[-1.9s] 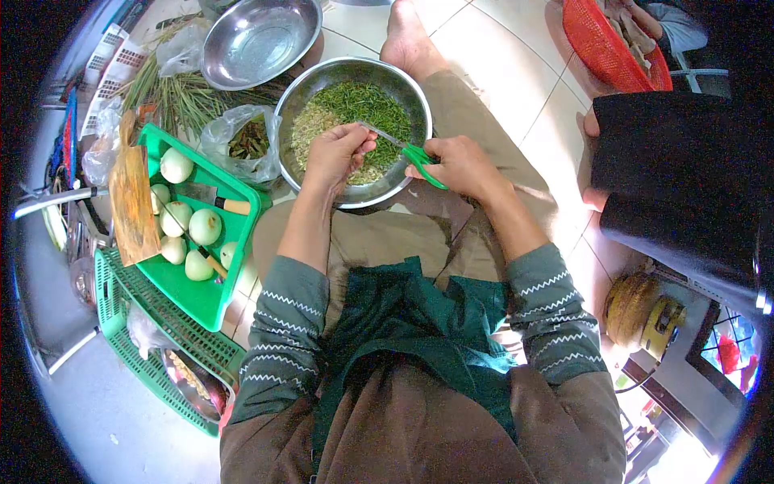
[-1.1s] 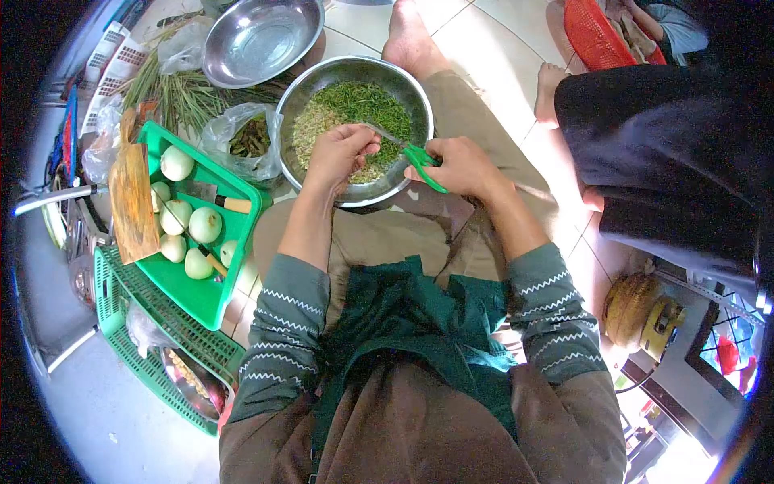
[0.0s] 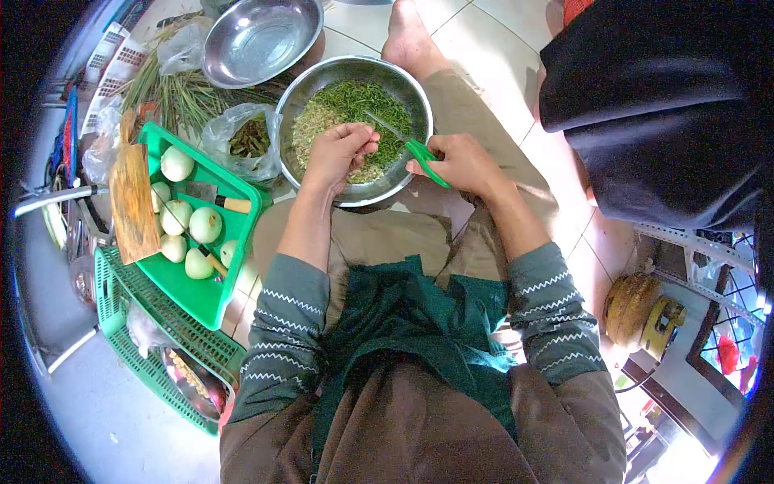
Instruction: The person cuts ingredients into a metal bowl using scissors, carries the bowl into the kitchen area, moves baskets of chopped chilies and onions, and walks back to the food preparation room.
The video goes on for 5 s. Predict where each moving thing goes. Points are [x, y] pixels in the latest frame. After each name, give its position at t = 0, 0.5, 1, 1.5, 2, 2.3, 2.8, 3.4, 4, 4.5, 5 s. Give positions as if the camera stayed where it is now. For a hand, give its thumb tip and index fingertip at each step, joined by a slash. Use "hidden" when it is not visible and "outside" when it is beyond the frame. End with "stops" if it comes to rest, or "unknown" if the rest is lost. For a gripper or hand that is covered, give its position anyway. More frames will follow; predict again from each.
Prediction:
green-handled scissors: [412, 145] [413, 151] [412, 153] [413, 152] [412, 155] [414, 151] [416, 138] [404, 139] [386, 139] [263, 170] [218, 189]
left hand: [367, 128]/[370, 131] [372, 131]/[375, 133] [369, 129]/[373, 131] [371, 131]/[373, 133] [370, 133]/[373, 134] [371, 131]/[372, 133] [359, 126]/[363, 126] [383, 128]/[382, 130] [397, 142]/[402, 131] [240, 145]/[251, 140] [223, 184]/[212, 180]
right hand: [413, 170]/[435, 162] [412, 173]/[434, 165] [410, 174]/[441, 172] [413, 173]/[435, 167] [411, 177]/[436, 172] [416, 172]/[438, 171] [415, 175]/[436, 156] [420, 171]/[438, 143] [401, 183]/[417, 159] [411, 188]/[410, 160] [413, 172]/[428, 146]

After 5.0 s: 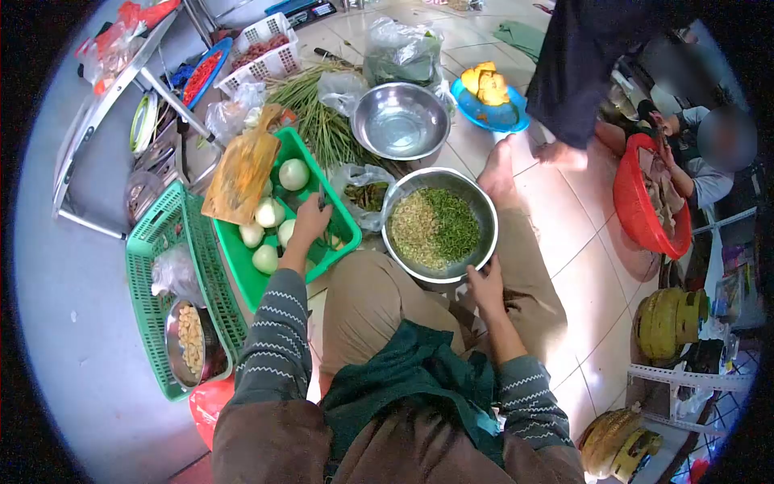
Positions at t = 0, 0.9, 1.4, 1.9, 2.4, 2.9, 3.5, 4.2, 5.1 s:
metal bowl of chopped herbs: [439, 225] [454, 213] [441, 210] [443, 223] [467, 225] [535, 172] [512, 207] [498, 196] [509, 179]
green-handled scissors: [322, 208] [316, 230] stops
left hand: [330, 207]/[321, 198] outside [595, 471]/[612, 460] [369, 278]/[359, 267] [326, 310]/[328, 303] [326, 305]/[322, 284] [332, 306]/[319, 289] [336, 310]/[320, 296] [271, 119]/[282, 121]
right hand: [471, 264]/[485, 251] [476, 258]/[472, 256] [469, 254]/[464, 250] [465, 264]/[460, 261] [492, 275]/[488, 273] [583, 230]/[573, 236] [538, 240]/[537, 235] [539, 190]/[536, 184] [566, 180]/[556, 165]

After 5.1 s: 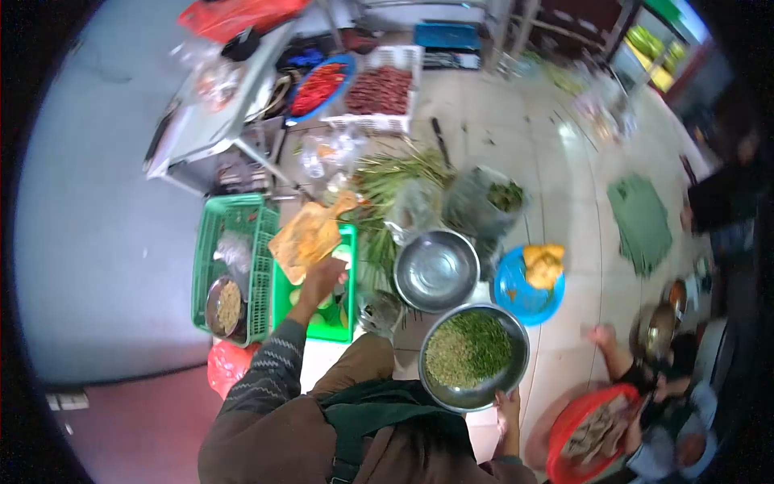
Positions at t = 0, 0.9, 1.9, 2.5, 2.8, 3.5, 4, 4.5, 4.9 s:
metal bowl of chopped herbs: [474, 357] [426, 352] [437, 344] [451, 360] [455, 384] [445, 397] [445, 394] [462, 380] [420, 418]
left hand: [330, 263]/[337, 265] [227, 99]/[220, 96] [224, 96]/[219, 95] [334, 171]/[330, 161] [491, 246]/[495, 239] [491, 254]/[497, 246] [531, 281]/[548, 276] outside outside
right hand: [495, 393]/[505, 377] [441, 387]/[452, 375] [452, 383]/[465, 372] [458, 400]/[470, 393] [458, 421]/[471, 415] [447, 433]/[460, 426] [442, 432]/[456, 425] [431, 440]/[445, 435] [391, 463]/[408, 459]

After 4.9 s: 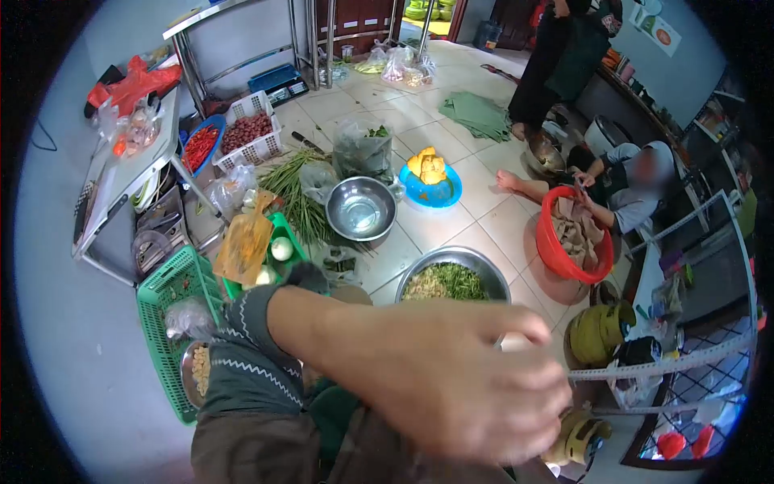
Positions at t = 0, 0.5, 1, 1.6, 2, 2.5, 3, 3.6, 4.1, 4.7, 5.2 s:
metal bowl of chopped herbs: [452, 283] [417, 280] [384, 315] [532, 389] outside hidden hidden hidden hidden hidden hidden
left hand: [518, 406]/[547, 394] [364, 366]/[355, 332] [352, 406]/[352, 371] [355, 437]/[358, 409] [382, 355]/[381, 343] outside/[553, 478] outside outside unknown
right hand: [478, 349]/[485, 336] [456, 318]/[462, 306] [460, 362]/[468, 344] [555, 482]/[567, 460] outside unknown

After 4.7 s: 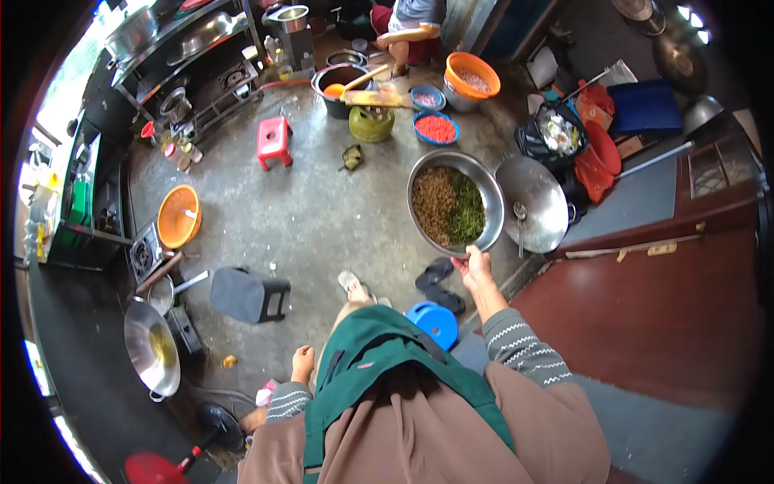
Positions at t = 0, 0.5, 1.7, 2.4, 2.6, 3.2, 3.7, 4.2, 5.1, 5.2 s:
metal bowl of chopped herbs: [456, 203] [434, 137] [431, 67] [423, 81] [425, 87] [429, 92] [429, 76] [429, 76] [429, 76] hidden
left hand: [313, 347]/[310, 346] [296, 298]/[295, 299] [343, 158]/[334, 158] [378, 166]/[369, 167] [381, 165]/[373, 165] [384, 164]/[377, 163] [382, 159]/[374, 160] [375, 193]/[365, 206] [422, 148]/[413, 153] [426, 142]/[417, 147]
right hand: [469, 244]/[466, 244] [452, 184]/[448, 184] [443, 101]/[443, 103] [434, 107]/[436, 109] [433, 115]/[434, 117] [434, 120]/[433, 124] [428, 129]/[435, 135] [429, 137]/[431, 143] [460, 131]/[462, 126] [459, 130]/[459, 126]

